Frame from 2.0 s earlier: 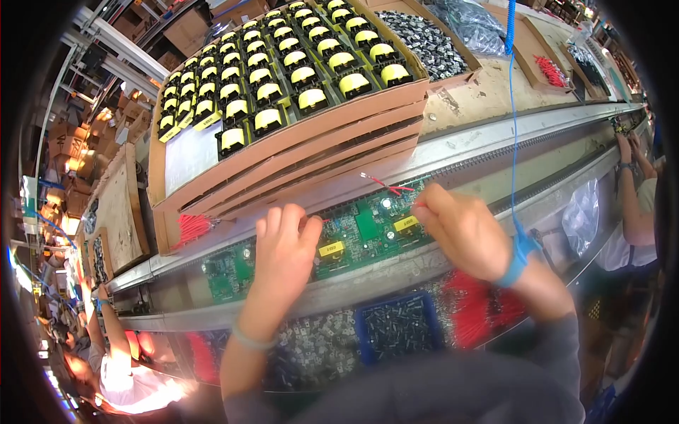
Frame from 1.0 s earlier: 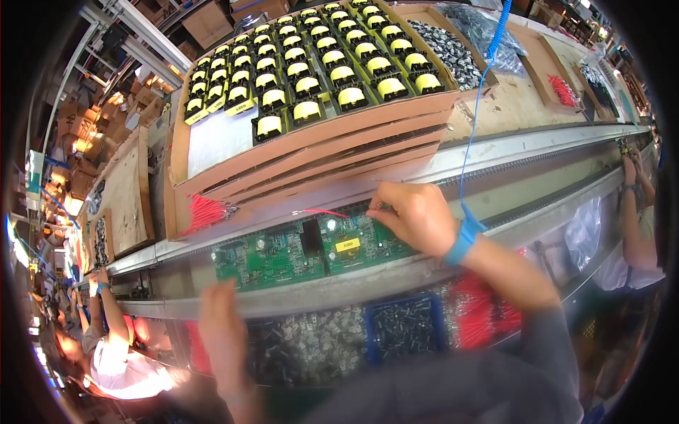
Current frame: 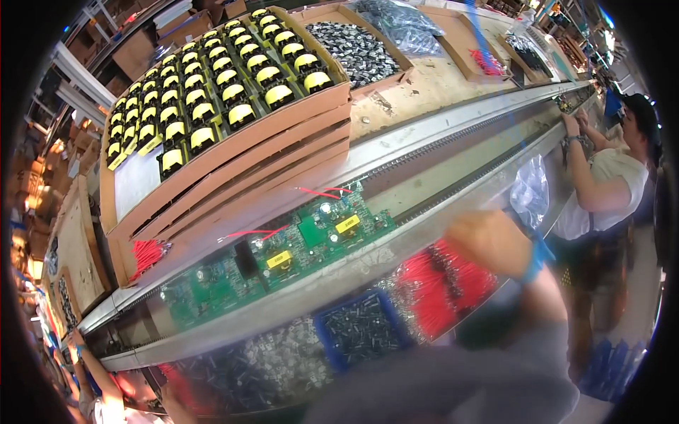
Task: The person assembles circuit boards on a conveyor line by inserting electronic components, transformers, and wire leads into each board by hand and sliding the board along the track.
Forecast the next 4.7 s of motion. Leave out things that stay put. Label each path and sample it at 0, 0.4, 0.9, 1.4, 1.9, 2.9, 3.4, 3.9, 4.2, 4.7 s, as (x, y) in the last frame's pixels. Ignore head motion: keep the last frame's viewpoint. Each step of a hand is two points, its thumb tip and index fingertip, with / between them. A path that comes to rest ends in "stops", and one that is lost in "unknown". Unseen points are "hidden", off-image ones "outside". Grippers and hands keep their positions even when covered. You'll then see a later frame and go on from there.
left hand: (177, 397)/(172, 382) (172, 395)/(172, 389) (170, 389)/(163, 373) (236, 296)/(240, 277) (245, 288)/(255, 270) outside/(302, 423) outside unknown
right hand: (454, 246)/(455, 238) (471, 265)/(471, 261) (475, 259)/(473, 254) (478, 258)/(475, 254) (485, 252)/(479, 247) (331, 227)/(325, 215) (334, 226)/(330, 216) (334, 222)/(328, 210) (332, 223)/(326, 212) (331, 242)/(323, 221)

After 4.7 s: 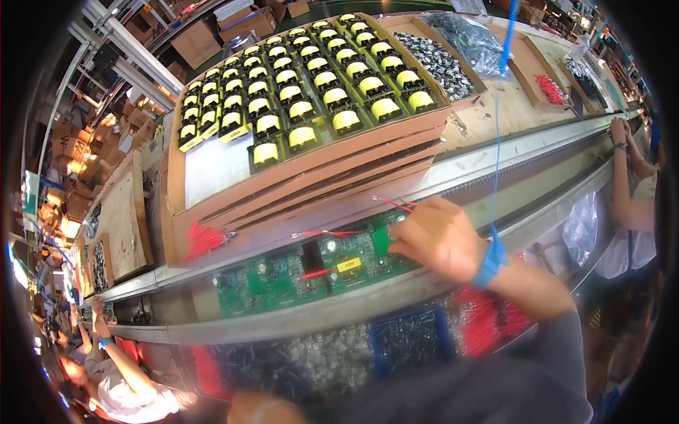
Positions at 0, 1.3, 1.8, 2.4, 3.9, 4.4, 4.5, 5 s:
green circuit board with red wires: (380, 246) (548, 175) (559, 176) stops
green circuit board: (265, 282) (264, 277) (328, 264) (356, 253) stops
left hand: outside (218, 310)/(217, 311) (272, 299)/(269, 298) (381, 361)/(390, 345) (403, 356)/(415, 344) (395, 356)/(413, 342) (385, 352)/(404, 338) (335, 311)/(339, 300)
right hand: (400, 254)/(398, 233) (534, 216)/(539, 204) (442, 342)/(442, 335) (428, 324)/(422, 316) (439, 256)/(434, 251) (436, 256)/(430, 252) (435, 257)/(429, 253) (438, 254)/(436, 252)

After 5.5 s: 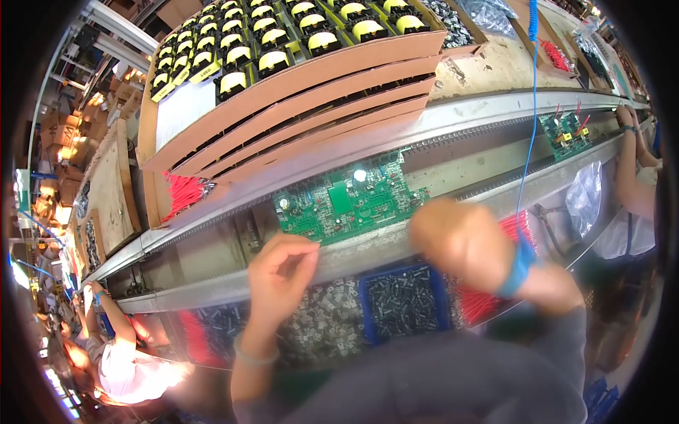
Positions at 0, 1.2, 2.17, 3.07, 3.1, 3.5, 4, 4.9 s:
left hand: (313, 254)/(315, 245) (338, 235)/(356, 222) (324, 255)/(337, 239) (297, 324)/(299, 320) (295, 324)/(296, 318) (282, 316)/(285, 307) (315, 317)/(312, 310) (347, 253)/(347, 245)
right hand: (422, 250)/(422, 239) (330, 344)/(329, 336) (332, 343)/(327, 329) (337, 330)/(327, 318) (343, 325)/(331, 314) (415, 217)/(413, 207) (401, 214)/(400, 209) (402, 220)/(399, 210)

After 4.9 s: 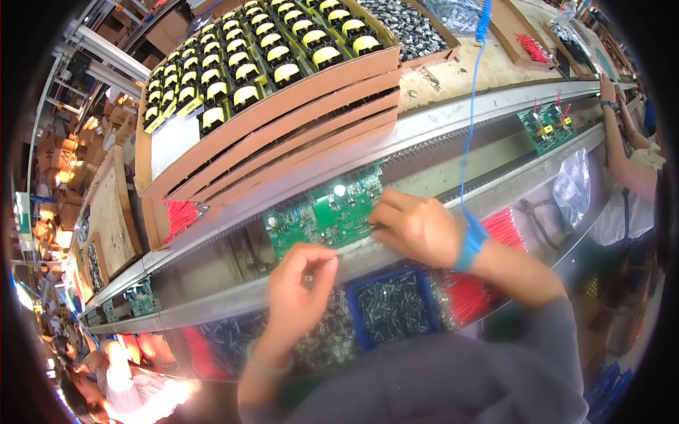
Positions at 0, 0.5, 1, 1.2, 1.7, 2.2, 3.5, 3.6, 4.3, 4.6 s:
left hand: (332, 263)/(332, 255) (349, 241)/(348, 233) (351, 241)/(350, 231) (352, 241)/(352, 232) (359, 239)/(361, 226) (275, 280)/(281, 270) (262, 272)/(261, 263) (273, 270)/(271, 260) (290, 260)/(287, 255) (293, 259)/(290, 255)
right hand: (384, 228)/(380, 219) (404, 231)/(394, 219) (401, 238)/(394, 225) (399, 234)/(394, 222) (400, 236)/(403, 228) (327, 251)/(326, 246) (279, 334)/(275, 325) (278, 334)/(272, 323) (314, 339)/(305, 330) (356, 300)/(343, 291)

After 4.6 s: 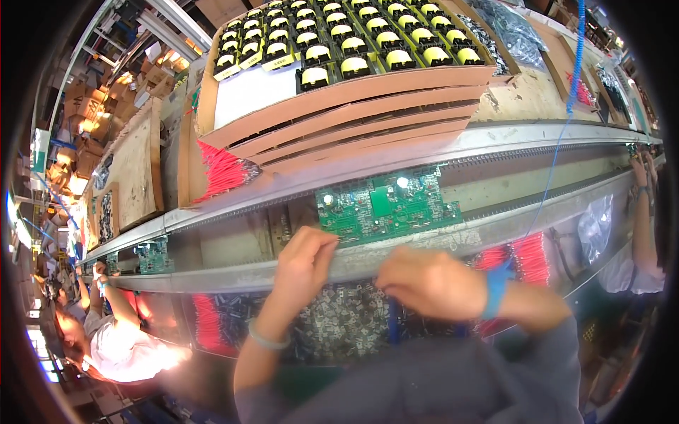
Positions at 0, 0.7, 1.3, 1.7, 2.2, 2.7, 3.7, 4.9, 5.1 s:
left hand: (335, 245)/(332, 240) (283, 319)/(287, 307) (278, 323)/(280, 313) (280, 324)/(282, 311) (286, 325)/(289, 309) (290, 323)/(293, 307) (300, 323)/(304, 307) (312, 243)/(312, 229) (314, 240)/(317, 228)
right hand: (396, 294)/(387, 283) (419, 220)/(414, 209) (416, 212)/(411, 202) (415, 212)/(409, 206) (413, 219)/(406, 214) (417, 211)/(410, 206) (423, 221)/(410, 214) (403, 223)/(403, 219) (404, 222)/(403, 218)

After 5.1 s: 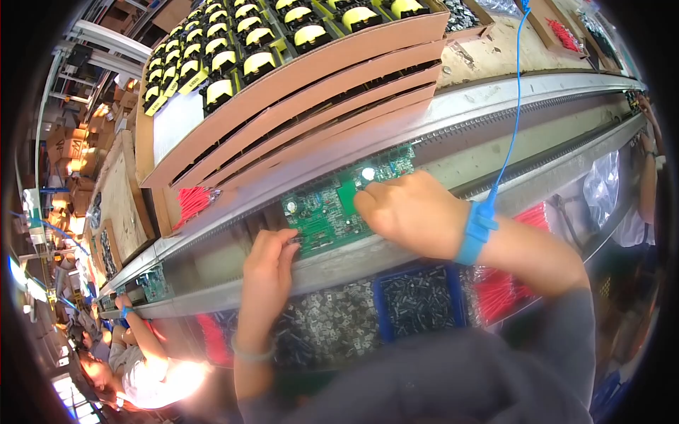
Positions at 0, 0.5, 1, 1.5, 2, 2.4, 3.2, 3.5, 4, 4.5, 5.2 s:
yellow and black transformer: (190, 72) (190, 72) (190, 72) (190, 72) hidden hidden (300, 235) (311, 223) (322, 224) (313, 225) (313, 225)
yellow and black transformer: (219, 93) (219, 93) (219, 93) (219, 93) hidden hidden hidden (194, 71) (441, 125) (406, 179) (387, 192)
left hand: (293, 247)/(292, 234) (292, 242)/(294, 229) (295, 248)/(297, 230) (292, 256)/(288, 222) (189, 104)/(188, 77) (118, 151)/(116, 123) (299, 254)/(284, 219) (309, 239)/(303, 217) (314, 238)/(318, 218) (284, 234)/(282, 215) (182, 202)/(180, 188)
right hand: (381, 215)/(380, 211) (380, 215)/(380, 209) (381, 215)/(379, 210) (375, 212)/(373, 205) (343, 205)/(341, 168) (180, 150)/(177, 145) (228, 136)/(227, 98) (179, 101)/(174, 79) (475, 85)/(420, 92) (421, 194)/(407, 170) (411, 206)/(395, 193)

